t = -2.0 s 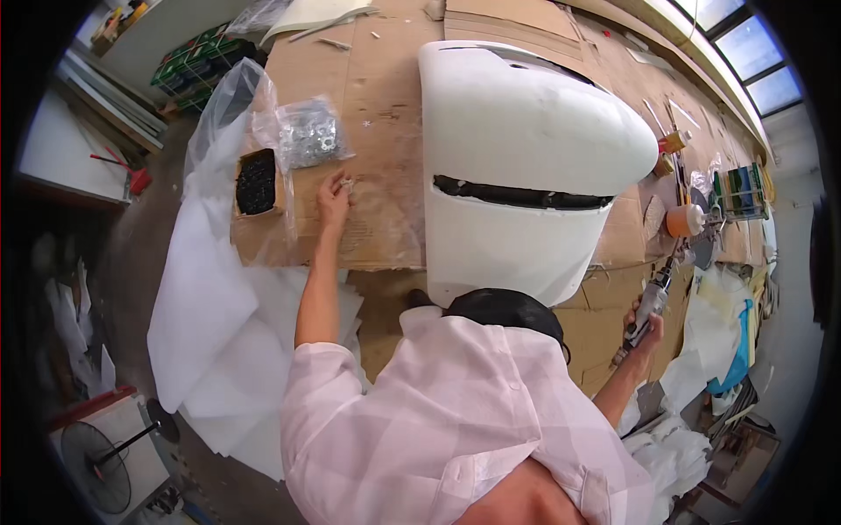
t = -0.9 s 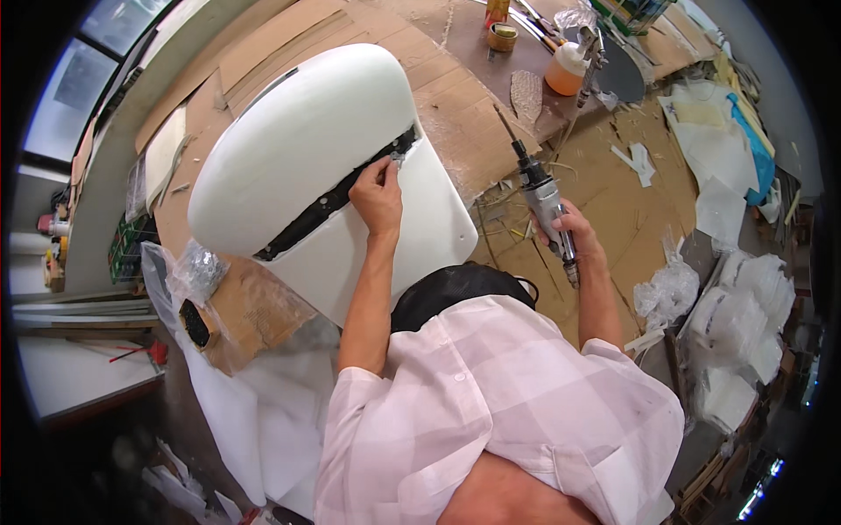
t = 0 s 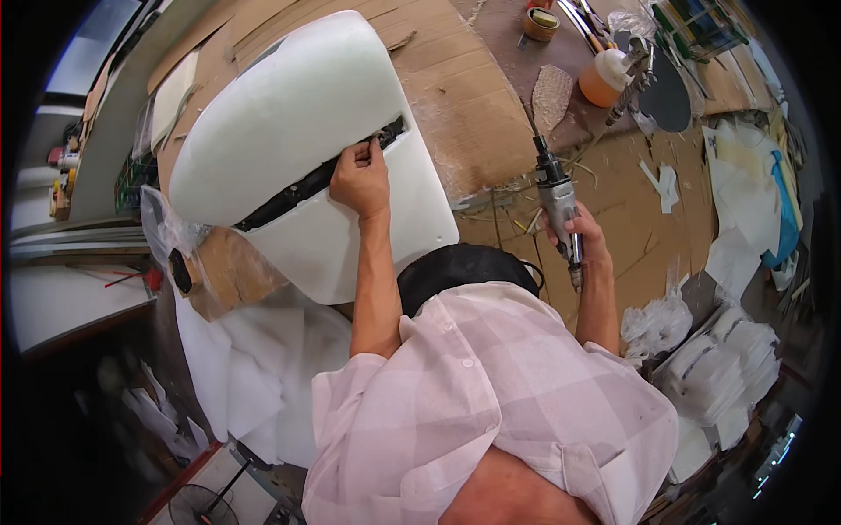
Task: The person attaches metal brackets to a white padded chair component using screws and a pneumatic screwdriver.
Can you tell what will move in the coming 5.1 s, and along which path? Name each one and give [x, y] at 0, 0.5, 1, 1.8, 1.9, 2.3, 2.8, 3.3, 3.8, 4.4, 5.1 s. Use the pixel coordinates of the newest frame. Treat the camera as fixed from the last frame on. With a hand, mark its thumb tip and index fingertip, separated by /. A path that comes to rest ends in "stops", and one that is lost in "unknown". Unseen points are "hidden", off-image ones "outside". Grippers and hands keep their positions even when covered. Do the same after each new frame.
silver pneumatic screwdriver: [559, 202] [566, 195] [591, 218] [562, 229] [559, 227] [567, 244] [577, 256] [574, 233] [558, 214] [503, 222] [503, 223]
handful of black screws: hidden hidden hidden hidden hidden hidden [188, 261] [185, 279] [204, 257] [266, 259] [401, 188]
left hand: [375, 140]/[367, 149] [286, 212]/[285, 213] [190, 275]/[183, 277] [190, 255]/[189, 260] [190, 256]/[189, 262] [189, 254]/[190, 263] [185, 254]/[191, 263] [173, 272]/[177, 277] [195, 251]/[198, 252] [251, 238]/[261, 226] [394, 155]/[408, 160]
right hand: [570, 227]/[544, 205] [579, 211]/[555, 192] [596, 237]/[576, 211] [567, 248]/[552, 221] [565, 249]/[551, 222] [569, 266]/[558, 236] [579, 276]/[566, 246] [580, 251]/[564, 221] [562, 244]/[550, 218] [518, 253]/[496, 223] [512, 248]/[494, 208]

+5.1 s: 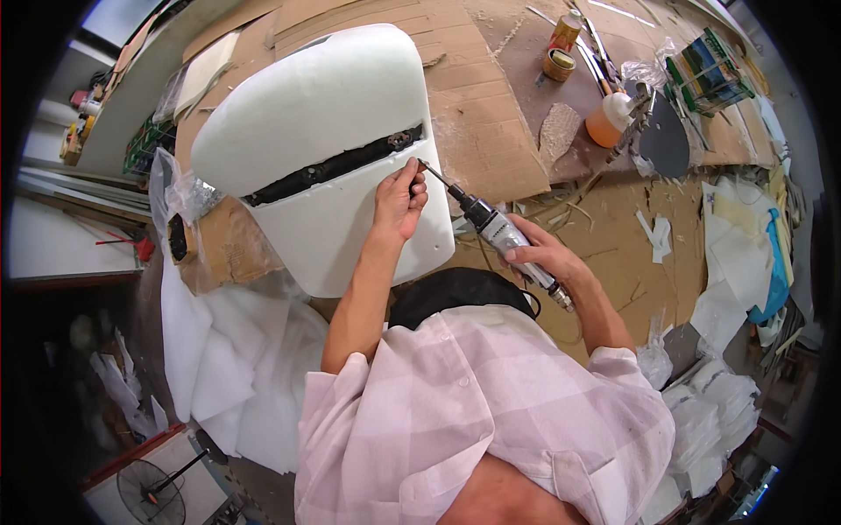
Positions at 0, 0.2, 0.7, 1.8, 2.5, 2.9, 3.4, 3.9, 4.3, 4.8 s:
silver pneumatic screwdriver: [502, 235] [500, 237] [500, 244] [493, 237] [513, 231] [511, 228] [517, 225] [485, 212] [475, 214] [473, 208]
left hand: [411, 160]/[422, 167] [413, 159]/[425, 168] [419, 162]/[428, 171] [422, 159]/[432, 171] [407, 144]/[399, 143] [410, 143]/[402, 143] [409, 143]/[404, 144] [409, 149]/[404, 143] stops
right hand: [508, 257]/[495, 222] [504, 263]/[494, 226] [504, 271]/[496, 239] [494, 270]/[494, 229] [519, 259]/[509, 221] [516, 254]/[503, 220] [524, 249]/[507, 216] [493, 232]/[478, 210] [482, 232]/[469, 211] [481, 225]/[468, 208]

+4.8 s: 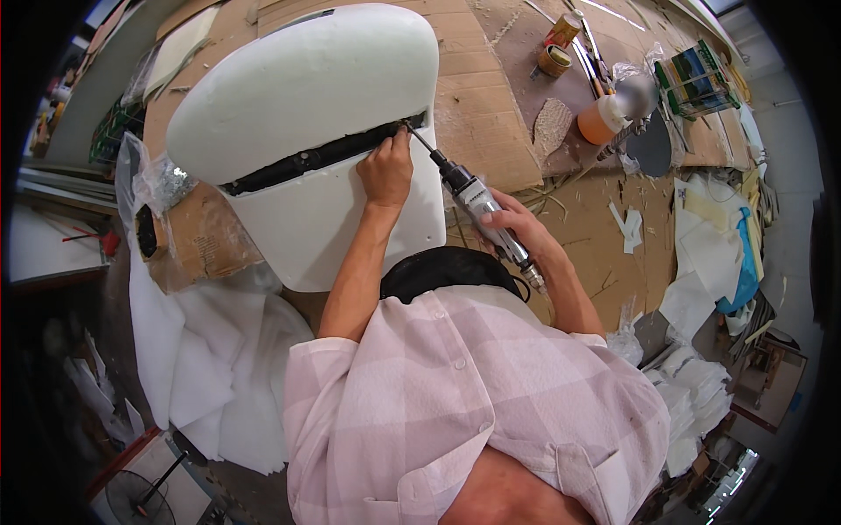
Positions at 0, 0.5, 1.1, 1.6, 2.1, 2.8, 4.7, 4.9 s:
silver pneumatic screwdriver: [476, 201] [472, 198] [442, 191] [449, 197] [510, 239] [502, 242] [494, 251] [489, 238]
left hand: [407, 136]/[403, 133] [403, 146]/[404, 133] [406, 150]/[405, 131] [407, 148]/[405, 133] [383, 164]/[404, 165] [400, 162]/[408, 161] [407, 164]/[409, 169] [410, 145]/[418, 148]
right hand: [486, 219]/[467, 200] [483, 173]/[455, 192] [460, 160]/[425, 180] [470, 160]/[432, 182] [531, 228]/[498, 237] [514, 239]/[490, 244] [497, 261]/[480, 250] [494, 244]/[478, 237]

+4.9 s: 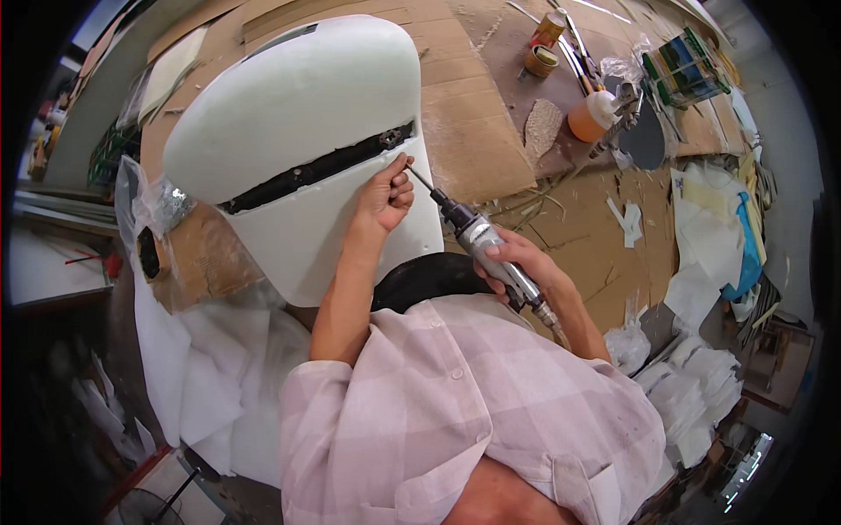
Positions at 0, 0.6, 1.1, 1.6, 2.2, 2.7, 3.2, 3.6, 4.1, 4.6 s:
silver pneumatic screwdriver: [484, 244] [471, 222] [450, 225] [430, 227] [431, 228] [463, 263] [479, 258] [465, 234] [461, 221] [449, 215]
handful of black screws: [393, 196] [401, 184] [366, 215] [330, 246] [344, 230] [389, 200] [393, 192] [399, 179] [404, 176] [377, 210]
left hand: [401, 156]/[410, 158] [396, 146]/[402, 146] [361, 191]/[378, 190] [326, 218]/[339, 215] [339, 201]/[352, 200] [387, 159]/[393, 170] [401, 155]/[406, 164] [397, 140]/[407, 145] [399, 141]/[405, 139] [375, 185]/[388, 178]
right hand: [489, 250]/[473, 244] [475, 215]/[459, 225] [462, 205]/[439, 219] [441, 206]/[417, 220] [439, 209]/[419, 224] [467, 273]/[456, 262] [478, 269]/[468, 255] [464, 237]/[457, 233] [463, 220]/[454, 221] [463, 195]/[436, 213]

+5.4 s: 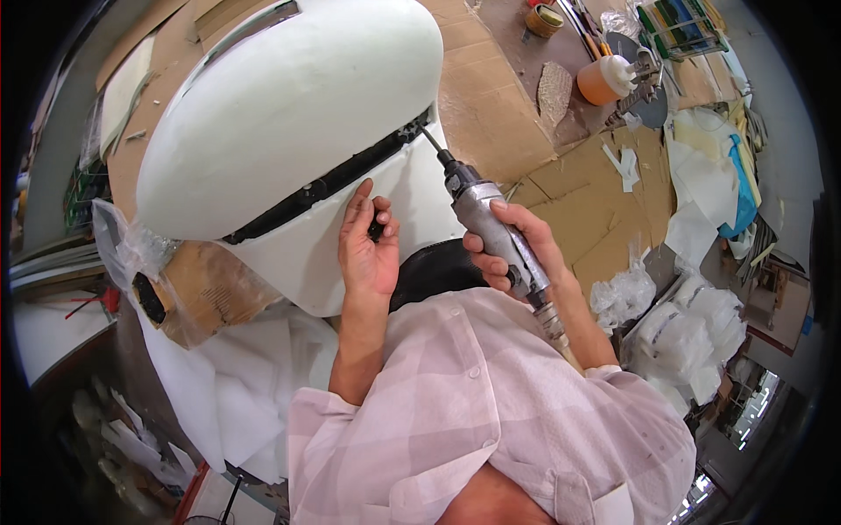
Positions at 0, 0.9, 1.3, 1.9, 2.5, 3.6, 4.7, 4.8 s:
silver pneumatic screwdriver: [489, 220] [516, 254] [519, 252] [515, 249] [501, 230] [490, 225] [469, 235] [470, 232]
handful of black screws: [376, 228] [410, 189] [405, 192] [402, 195] [409, 181] [417, 179] [328, 272] [322, 271]
left hand: [365, 201]/[372, 186] [402, 152]/[407, 154] [409, 153]/[415, 155] [414, 147]/[414, 156] [398, 135]/[409, 134] [401, 140]/[416, 132] [319, 244]/[328, 227] [314, 249]/[321, 233]
right hand: [500, 200]/[468, 215] [522, 265]/[502, 248] [525, 269]/[506, 249] [520, 268]/[502, 245] [508, 244]/[489, 225] [492, 228]/[475, 220] [479, 213]/[454, 228] [487, 209]/[454, 228]

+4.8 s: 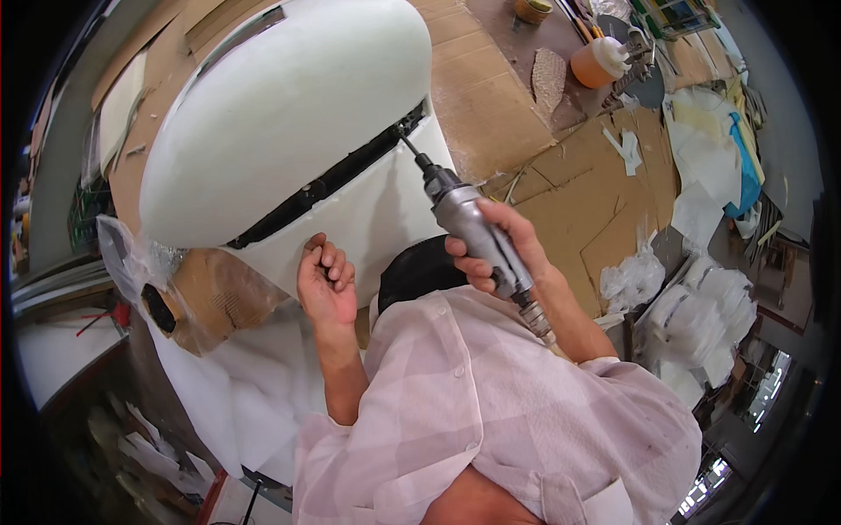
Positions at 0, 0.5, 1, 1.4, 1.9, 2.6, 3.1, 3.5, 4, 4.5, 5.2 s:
silver pneumatic screwdriver: [468, 223] [506, 247] [454, 280] [453, 316] [443, 299] [404, 306] [437, 305] [488, 294] [509, 282] [514, 270] [510, 250]
small metal bracket: hidden hidden hidden hidden [154, 258] [216, 272] [223, 260] [320, 182] [312, 177] stops
handful of black screws: [326, 272] [284, 317] hidden hidden hidden hidden hidden hidden hidden hidden hidden
left hand: [317, 251]/[322, 235] [261, 304]/[258, 290] [161, 285]/[164, 278] [167, 256]/[165, 253] [159, 259]/[158, 260] [211, 274]/[210, 270] [218, 266]/[223, 262] [311, 195]/[313, 193] [308, 183]/[307, 187] [302, 183]/[304, 197] [307, 182]/[306, 201]
right hand: [483, 199]/[452, 220] [533, 234]/[502, 265] [481, 295]/[442, 268] [478, 335]/[438, 294] [471, 314]/[430, 278] [426, 322]/[397, 298] [462, 317]/[432, 317] [514, 306]/[471, 280] [534, 288]/[493, 277] [541, 273]/[498, 262] [537, 248]/[492, 242]

